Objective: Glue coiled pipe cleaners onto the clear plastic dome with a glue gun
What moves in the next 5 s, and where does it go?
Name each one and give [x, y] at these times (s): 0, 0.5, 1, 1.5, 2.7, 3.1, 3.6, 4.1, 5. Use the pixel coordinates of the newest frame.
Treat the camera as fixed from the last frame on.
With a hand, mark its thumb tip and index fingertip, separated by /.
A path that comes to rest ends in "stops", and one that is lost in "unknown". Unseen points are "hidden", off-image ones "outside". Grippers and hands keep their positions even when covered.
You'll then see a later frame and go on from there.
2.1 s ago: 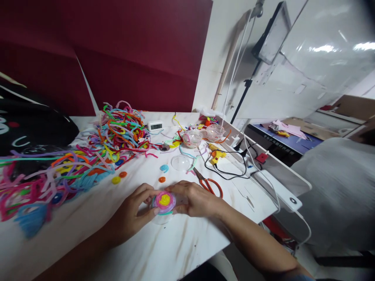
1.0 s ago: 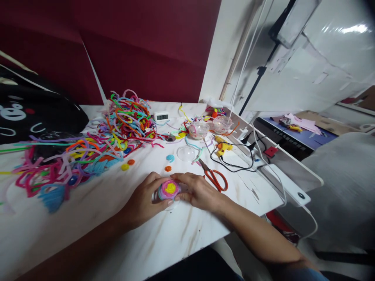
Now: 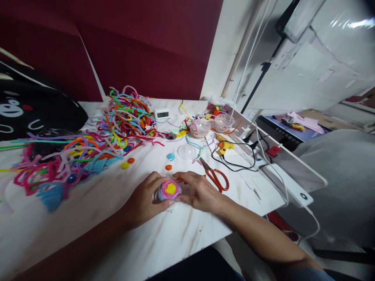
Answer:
coiled multicolour pipe cleaner disc: [170, 189] [170, 189] [170, 190] [170, 190] [171, 189] [171, 189] [171, 189] [172, 190] [173, 196]
orange button: [168, 167] [168, 167] [168, 167] [168, 167] [166, 155] stops
right hand: [174, 201]/[172, 177] [174, 201]/[171, 174] [181, 175]/[175, 167] [165, 160]/[164, 161] [167, 157]/[165, 157] [192, 179]/[183, 178] [190, 188]/[177, 180] [181, 200]/[175, 173] [180, 187]/[176, 176]

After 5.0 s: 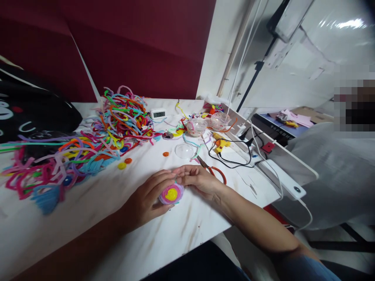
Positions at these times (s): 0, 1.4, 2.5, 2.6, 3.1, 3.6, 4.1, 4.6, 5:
coiled multicolour pipe cleaner disc: [171, 194] [171, 196] [170, 197] [170, 196] [169, 193] [164, 184] [163, 183] [164, 183] [166, 186]
left hand: [170, 200]/[176, 184] [169, 198]/[177, 185] [168, 199]/[176, 188] [168, 200]/[176, 188] [167, 198]/[176, 183] [166, 192]/[166, 174] [163, 191]/[166, 175] [165, 190]/[168, 175] [165, 192]/[168, 177]
right hand: [177, 184]/[173, 174] [178, 185]/[173, 176] [177, 188]/[172, 174] [177, 188]/[174, 174] [178, 185]/[178, 170] [181, 190]/[176, 172] [170, 198]/[170, 176] [173, 194]/[171, 177] [175, 191]/[170, 183]

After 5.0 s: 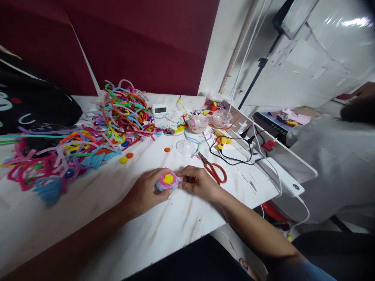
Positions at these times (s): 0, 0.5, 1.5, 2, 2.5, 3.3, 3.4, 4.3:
right hand: [177, 186]/[172, 178] [177, 184]/[172, 181] [177, 180]/[174, 178] [179, 180]/[175, 181] [179, 186]/[174, 183] [180, 183]/[176, 184] stops

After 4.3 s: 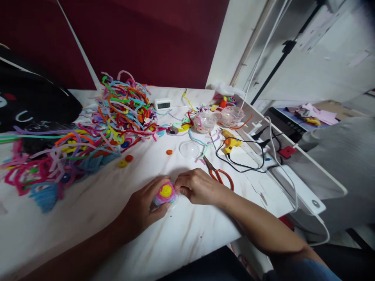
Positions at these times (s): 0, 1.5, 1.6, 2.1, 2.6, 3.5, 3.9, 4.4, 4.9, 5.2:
yellow glue gun: [232, 142] [232, 142] [232, 142] [232, 142] [232, 142] [232, 142] [232, 142] [231, 141] [227, 140] [224, 139]
clear plastic dome: [189, 149] [189, 149] [189, 149] [189, 149] [189, 149] [177, 136] [175, 136] [173, 139] stops
right hand: [178, 191]/[178, 195] [180, 194]/[178, 194] [184, 191]/[181, 191] [219, 181]/[216, 178] [219, 182]/[221, 179] [179, 144]/[172, 129] [179, 146]/[170, 129] [232, 144]/[236, 145] unknown

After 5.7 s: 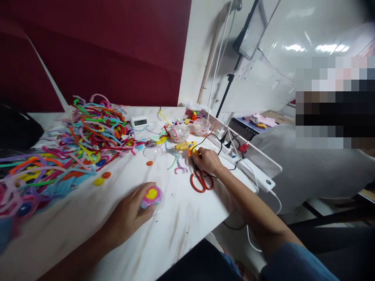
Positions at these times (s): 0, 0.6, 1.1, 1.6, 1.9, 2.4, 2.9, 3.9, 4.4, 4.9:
yellow glue gun: [186, 147] [185, 146] [188, 143] [190, 139] stops
left hand: [151, 202]/[155, 186] [151, 203]/[155, 184] [151, 199]/[153, 181] [179, 147]/[175, 144] [184, 144]/[182, 144] [185, 144]/[183, 144] [187, 142]/[187, 143] [183, 141]/[180, 142] [181, 141]/[180, 142] [180, 142]/[179, 144]

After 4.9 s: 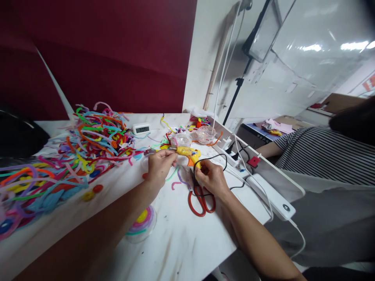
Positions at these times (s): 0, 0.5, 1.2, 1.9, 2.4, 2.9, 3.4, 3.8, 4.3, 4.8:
yellow glue gun: [190, 152] [189, 153] [189, 153] [189, 154] [188, 155] [185, 157] [184, 160] [188, 159] [185, 159] [188, 164]
left hand: [178, 155]/[177, 157] [177, 155]/[175, 157] [177, 156]/[176, 156] [176, 155]/[174, 155] [175, 157]/[171, 156] [170, 160]/[166, 160] [168, 160]/[165, 160] [153, 147]/[151, 145] [152, 142]/[148, 142] [184, 160]/[187, 163]
right hand: [197, 169]/[198, 170] [197, 170]/[197, 170] [196, 169]/[196, 170] [197, 170]/[197, 171] [197, 171]/[199, 172] [194, 172]/[197, 174] [194, 173]/[197, 175] [198, 171]/[199, 175] [196, 175]/[196, 174] [192, 177]/[193, 176]

